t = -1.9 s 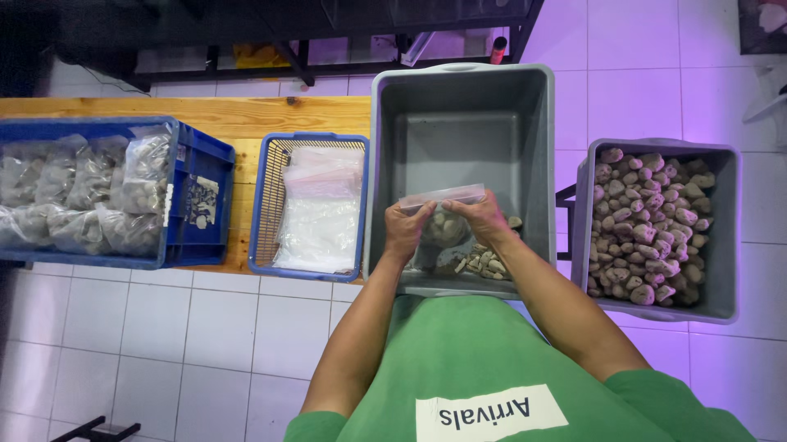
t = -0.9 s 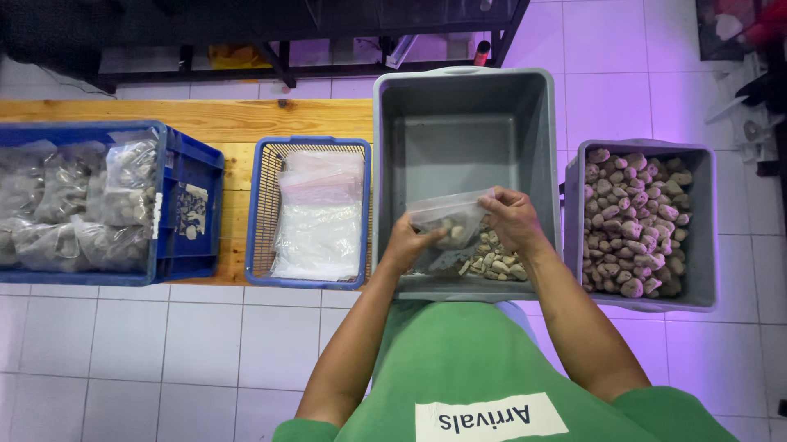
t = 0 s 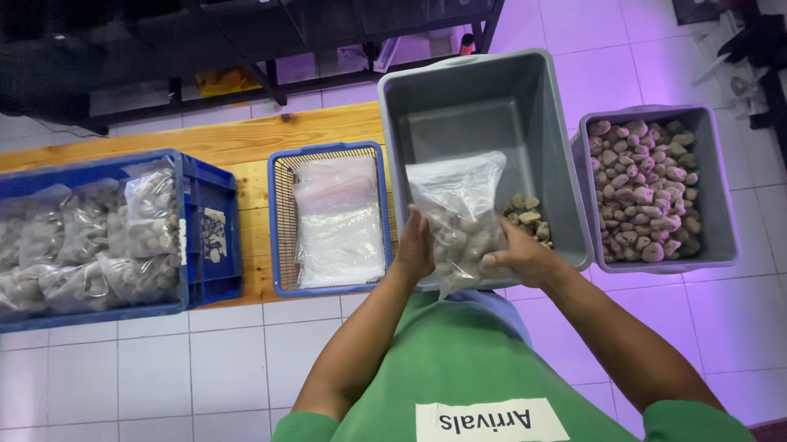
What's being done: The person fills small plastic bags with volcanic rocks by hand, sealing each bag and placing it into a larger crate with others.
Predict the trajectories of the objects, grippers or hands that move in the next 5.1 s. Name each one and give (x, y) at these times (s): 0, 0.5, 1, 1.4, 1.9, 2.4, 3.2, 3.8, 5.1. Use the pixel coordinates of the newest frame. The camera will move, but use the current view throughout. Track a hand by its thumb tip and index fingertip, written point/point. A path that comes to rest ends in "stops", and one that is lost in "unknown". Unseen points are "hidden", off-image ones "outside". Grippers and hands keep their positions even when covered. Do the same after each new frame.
clear zip bag full of rocks: (460, 221) (420, 239) (326, 253) (291, 260) (240, 260) (144, 250) (66, 228) (118, 213) (117, 211)
left hand: (417, 214)/(451, 215) (368, 237)/(407, 228) (299, 251)/(324, 242) (278, 268)/(293, 253) (223, 276)/(206, 249) (121, 270)/(111, 239) (33, 240)/(23, 213) (108, 218)/(103, 196) (106, 233)/(77, 192)
right hand: (471, 276)/(469, 225) (427, 287)/(422, 255) (308, 288)/(313, 270) (241, 311)/(249, 285) (226, 290)/(233, 265) (111, 277)/(117, 263) (18, 265)/(60, 225) (105, 266)/(96, 249) (124, 268)/(118, 251)

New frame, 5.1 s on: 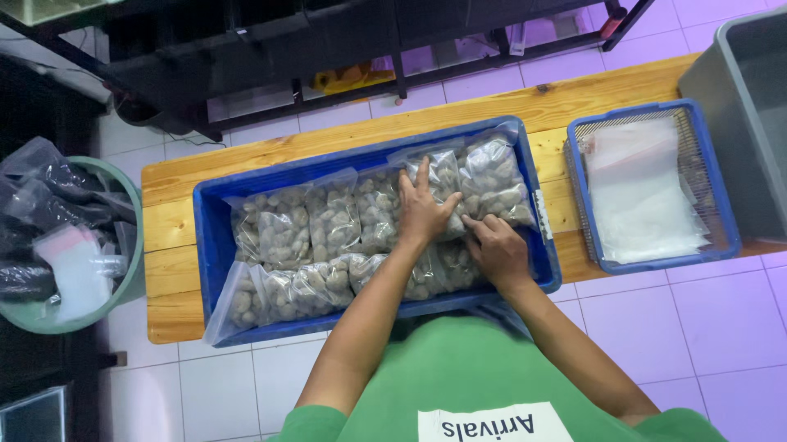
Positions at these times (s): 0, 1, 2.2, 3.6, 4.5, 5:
clear zip bag: (639, 190) (639, 190) (639, 190) (655, 184) (728, 180) outside
left hand: (463, 206)/(426, 164) (464, 202)/(422, 166) (629, 185)/(629, 157) (673, 216)/(667, 216) (734, 210)/(736, 204) outside
right hand: (468, 245)/(465, 226) (477, 254)/(474, 236) (656, 250)/(649, 236) (684, 204)/(682, 211) (785, 204)/(768, 192) outside

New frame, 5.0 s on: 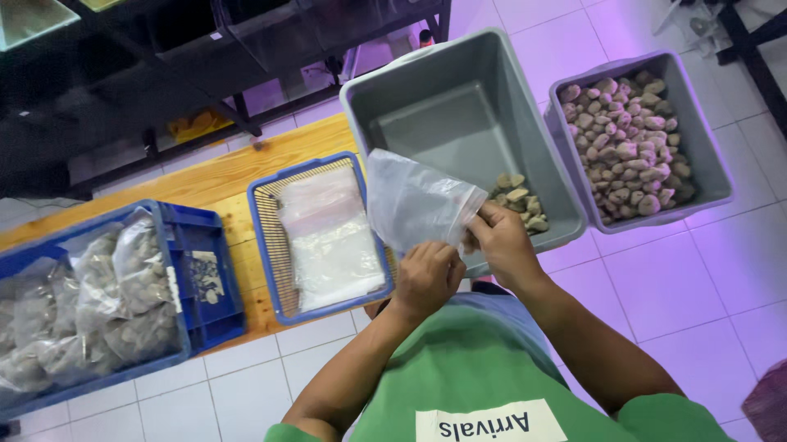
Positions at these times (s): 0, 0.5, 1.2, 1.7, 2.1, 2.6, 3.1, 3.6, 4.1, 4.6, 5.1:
clear zip bag: (418, 204) (465, 191) (459, 219) (461, 214) (460, 218) (458, 218) (457, 217) (456, 218) (451, 222) stops
left hand: (456, 261)/(455, 266) (510, 252)/(504, 245) (470, 234)/(431, 192) (484, 240)/(438, 194) (488, 250)/(439, 197) (485, 248)/(436, 195) (482, 250)/(431, 196) (485, 248)/(428, 198) (478, 251)/(423, 202) stops
right hand: (467, 219)/(459, 220) (501, 231)/(509, 224) (492, 154)/(489, 147) (485, 202)/(482, 199) (495, 208)/(487, 211) (500, 205)/(493, 205) (508, 188)/(501, 179) (468, 179)/(465, 171) (498, 203)/(502, 185) (501, 215)/(510, 193) (488, 190)/(497, 180)

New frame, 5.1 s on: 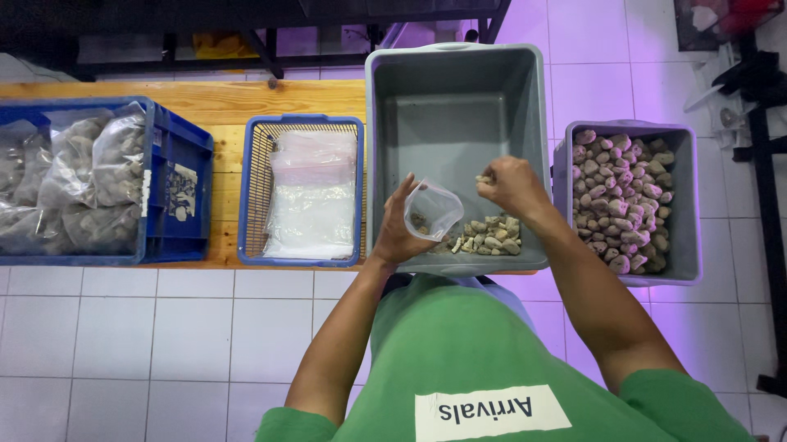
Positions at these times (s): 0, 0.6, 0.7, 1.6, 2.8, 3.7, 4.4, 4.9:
right hand: (477, 192)/(489, 187) (463, 185)/(460, 177) (478, 217)/(471, 200) (472, 192)/(474, 180) (473, 226)/(470, 212) (494, 210)/(491, 209) (495, 221)/(495, 223) (496, 215)/(495, 217)

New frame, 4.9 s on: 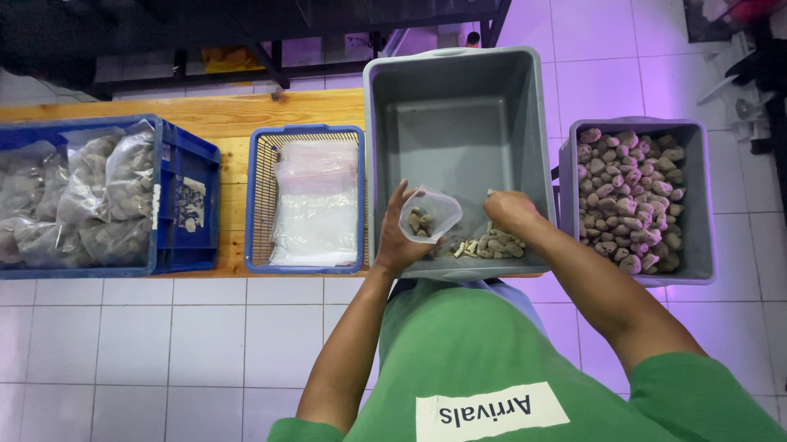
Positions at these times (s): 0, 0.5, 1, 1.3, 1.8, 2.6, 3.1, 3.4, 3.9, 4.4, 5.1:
left hand: (448, 249)/(404, 187) (448, 249)/(408, 190) (449, 251)/(406, 190) (447, 250)/(405, 190) (448, 253)/(406, 191) (449, 252)/(407, 192) (447, 255)/(407, 195) (454, 255)/(416, 194) (452, 269)/(419, 196) (430, 237)/(414, 219) (426, 240)/(421, 229)
right hand: (500, 219)/(499, 221) (449, 189)/(449, 174) (498, 208)/(498, 204) (497, 213)/(495, 209) (501, 220)/(493, 224) (447, 247)/(443, 222) (467, 245)/(464, 227) (474, 206)/(471, 194) (490, 245)/(488, 238) (492, 255)/(495, 251) (457, 218)/(455, 207)

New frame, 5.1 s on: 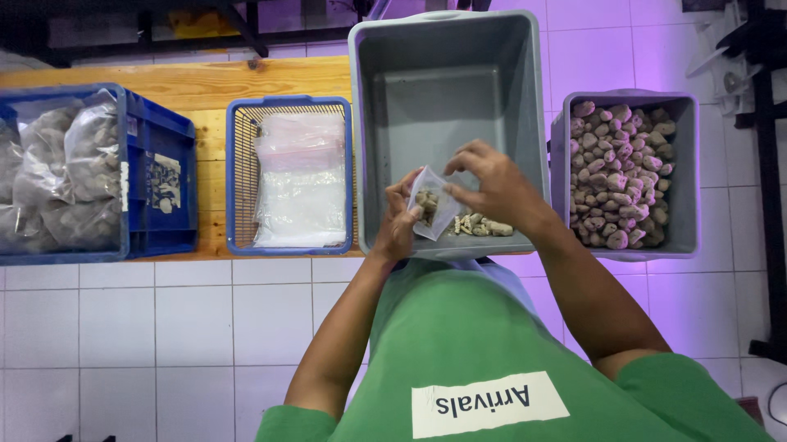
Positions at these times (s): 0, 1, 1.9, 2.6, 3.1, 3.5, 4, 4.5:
right hand: (453, 194)/(450, 182) (473, 236)/(468, 226) (451, 185)/(451, 174) (480, 242)/(481, 237) (484, 235)/(484, 234) (452, 198)/(450, 185) (477, 204)/(468, 199) (492, 209)/(484, 212)

